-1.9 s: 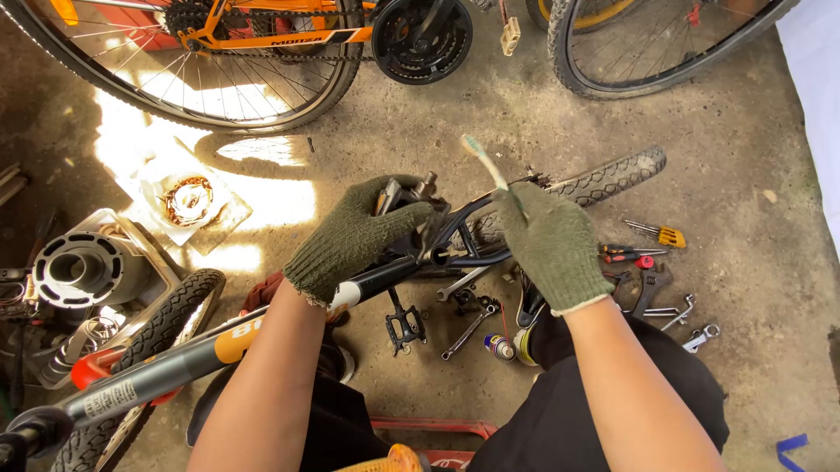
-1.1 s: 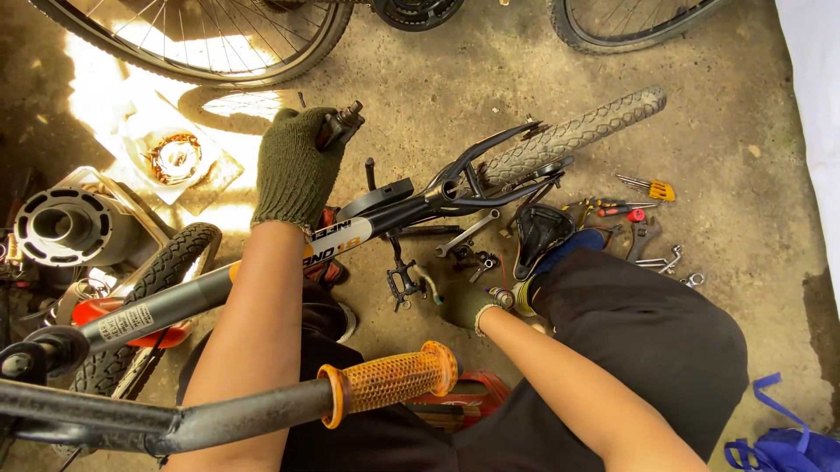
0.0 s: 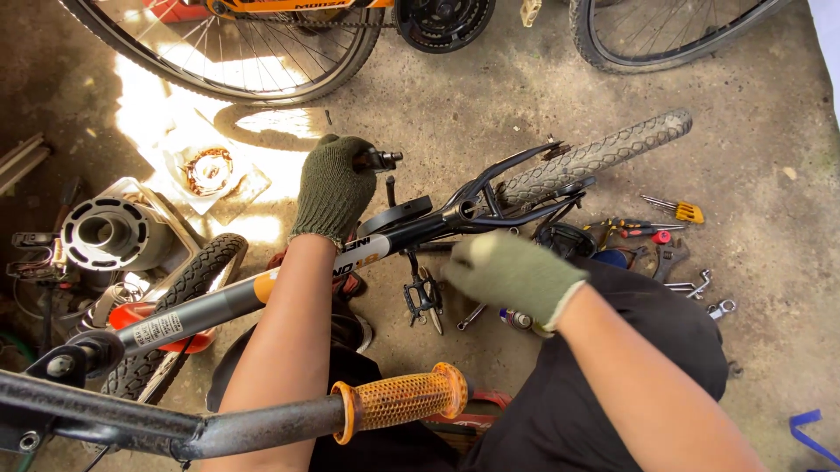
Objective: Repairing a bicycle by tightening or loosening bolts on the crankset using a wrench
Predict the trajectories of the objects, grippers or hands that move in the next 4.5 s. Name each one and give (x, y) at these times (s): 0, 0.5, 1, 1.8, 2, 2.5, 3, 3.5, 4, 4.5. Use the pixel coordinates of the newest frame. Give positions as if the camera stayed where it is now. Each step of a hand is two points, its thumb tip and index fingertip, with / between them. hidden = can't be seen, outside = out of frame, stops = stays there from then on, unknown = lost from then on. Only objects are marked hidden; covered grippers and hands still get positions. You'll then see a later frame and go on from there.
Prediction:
black bicycle pedal: (370, 160) (426, 136) (396, 128) (382, 149) (383, 154) (386, 158) (389, 163) (382, 157) (399, 148) (399, 155)
small black and grey bicycle: (400, 237) (400, 237) (400, 237) (408, 233) (409, 228) (407, 222) (409, 218) (405, 236) stops
left hand: (371, 169)/(370, 155) (411, 166)/(433, 157) (367, 127)/(352, 85) (381, 143)/(362, 131) (378, 143)/(365, 143) (389, 143)/(377, 153) (390, 162)/(376, 158) (385, 159)/(365, 143) (399, 145)/(390, 138) (395, 140)/(383, 142)
right hand: (452, 272)/(452, 272) (410, 164)/(430, 123) (421, 136)/(408, 129) (437, 206)/(433, 190) (440, 199)/(437, 198) (439, 192)/(430, 182) (443, 188)/(433, 176) (438, 209)/(437, 199) (427, 273)/(431, 261) (414, 277)/(429, 277)

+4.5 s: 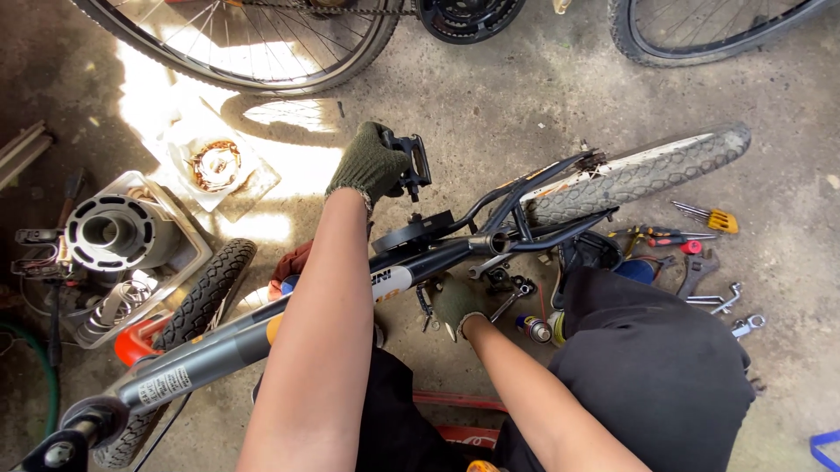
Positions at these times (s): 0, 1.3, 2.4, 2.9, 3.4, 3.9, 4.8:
black bicycle pedal: (409, 161) (397, 148) (400, 150) (401, 152) (405, 153) (398, 150) (395, 156)
small black and grey bicycle: (420, 269) (420, 269) (419, 270) (419, 271) (416, 270) (409, 271) (404, 291)
left hand: (406, 144)/(392, 145) (392, 143)/(380, 133) (389, 131)/(383, 134) (390, 140)/(381, 136) (405, 154)/(387, 135) (404, 151)/(382, 131) (400, 156)/(379, 117)
right hand: (421, 287)/(437, 285) (422, 282)/(431, 284) (415, 280)/(423, 279) (412, 280)/(420, 278) (408, 276)/(414, 273) (458, 293)/(467, 293) (493, 258)/(491, 261)

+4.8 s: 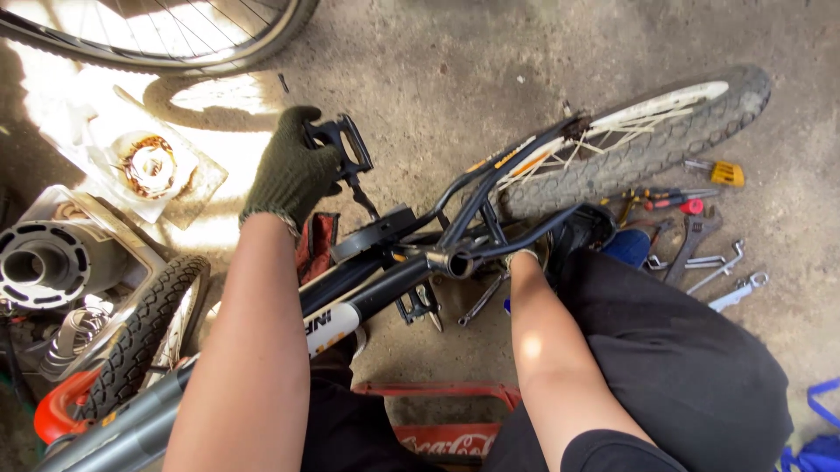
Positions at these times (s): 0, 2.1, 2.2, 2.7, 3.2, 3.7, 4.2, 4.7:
black bicycle pedal: (343, 147) (346, 154) (347, 153) (351, 154) (359, 154) (359, 156) (354, 155) (363, 155)
large silver combination wrench: hidden (460, 285) (431, 234) (363, 159) (361, 169) (350, 204) (358, 235) (363, 225)
small black and grey bicycle: (370, 303) (393, 268) (393, 268) (397, 274) (409, 271) (413, 268) (386, 279) (400, 273)
left hand: (347, 148)/(317, 100) (339, 129)/(327, 115) (341, 132)/(329, 117) (346, 138)/(338, 117) (344, 126)/(340, 116) (349, 125)/(341, 115) (352, 132)/(343, 118) (358, 131)/(343, 119)
right hand: (477, 237)/(476, 240) (460, 270)/(443, 286) (464, 204)/(426, 223) (370, 114)/(359, 141) (356, 141)/(351, 154) (354, 215)/(342, 226) (343, 292)/(339, 263) (339, 299)/(325, 264)

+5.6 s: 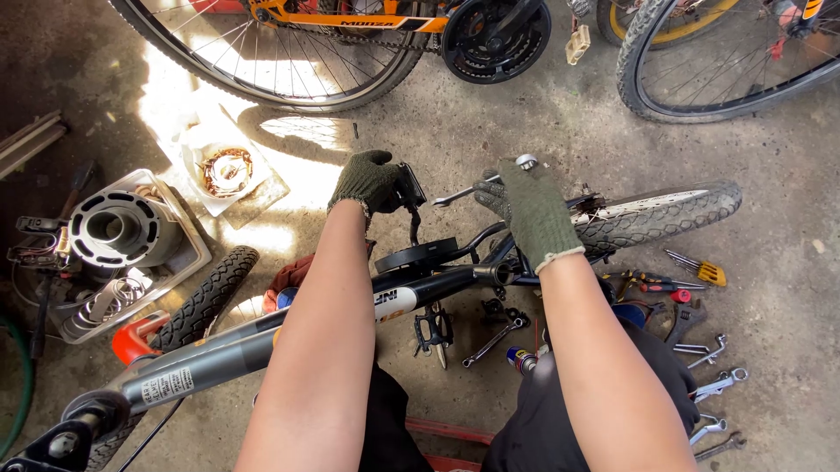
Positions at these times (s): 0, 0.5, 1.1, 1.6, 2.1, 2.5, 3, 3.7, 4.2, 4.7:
large silver combination wrench: (483, 184) (452, 182) (414, 211) (394, 239) (441, 189) (424, 203) (402, 212) (448, 184) (397, 233) (485, 166)
left hand: (402, 172)/(392, 160) (396, 168)/(391, 153) (396, 166)/(393, 152) (407, 168)/(397, 153) (410, 168)/(396, 154) (416, 168)/(401, 154) (416, 169)/(398, 155) (419, 169)/(401, 156) (420, 170)/(402, 156) (419, 172)/(412, 157)
right hand: (505, 165)/(511, 161) (457, 168)/(462, 164) (407, 218)/(406, 203) (393, 272)/(376, 250) (433, 185)/(437, 183) (413, 211)/(420, 200) (394, 223)/(389, 205) (451, 169)/(464, 158) (389, 256)/(381, 238) (491, 153)/(501, 141)

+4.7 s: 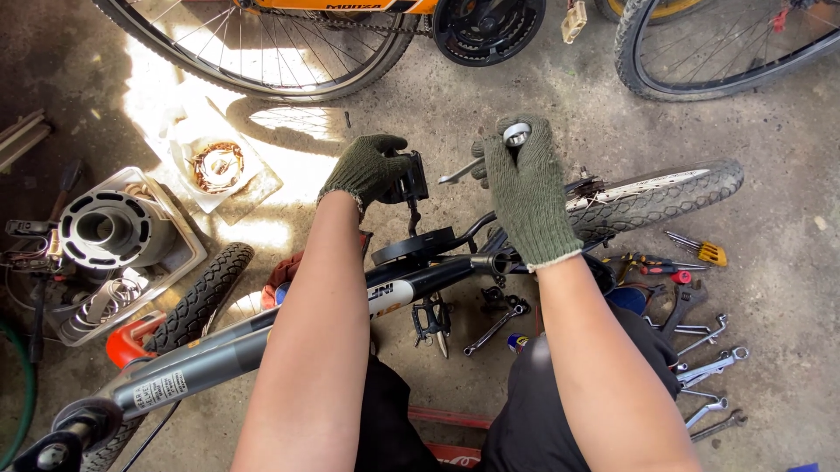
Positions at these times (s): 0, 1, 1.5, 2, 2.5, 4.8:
black bicycle pedal: (406, 178) (400, 177) (398, 178) (397, 177) (398, 178) (378, 188)
large silver combination wrench: (483, 157) (458, 190) (459, 187) (458, 168) (423, 179) (444, 196)
left hand: (416, 165)/(407, 149) (394, 196)/(399, 167) (393, 197)/(394, 169) (391, 193)/(398, 164) (399, 193)/(401, 169) (367, 157)/(366, 167)
right hand: (489, 143)/(500, 130) (519, 156)/(502, 163) (509, 159)/(503, 163) (483, 142)/(497, 131) (420, 184)/(427, 171) (465, 200)/(481, 181)

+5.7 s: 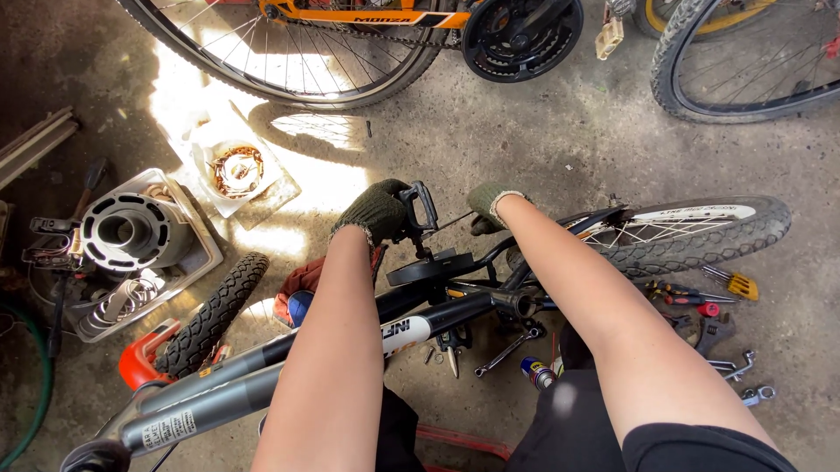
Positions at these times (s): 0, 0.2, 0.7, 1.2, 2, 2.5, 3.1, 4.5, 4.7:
black bicycle pedal: (415, 210) (415, 209) (422, 212) (415, 207) (419, 207) (424, 208) (414, 194) stops
large silver combination wrench: (466, 216) (469, 217) (477, 211) (475, 206) (482, 200) (512, 183) (525, 192) (514, 192) (515, 192)
small black and grey bicycle: (440, 319) (440, 316) (438, 310) (435, 302) (436, 300) (440, 302) (428, 286) (419, 281) (419, 282)
left hand: (408, 220)/(414, 199) (411, 225)/(411, 197) (418, 234)/(418, 205) (410, 221)/(409, 213) (412, 223)/(421, 206) (417, 220)/(418, 205) (409, 214)/(408, 192) (398, 207)/(408, 188) (396, 207)/(407, 188)
right hand: (478, 216)/(483, 214) (495, 217)/(493, 213) (486, 216)/(501, 194) (495, 210)/(498, 181) (492, 191)/(503, 177) (551, 134)/(540, 137) (573, 167)/(577, 152) (560, 161)/(556, 152) (558, 163)/(556, 152)

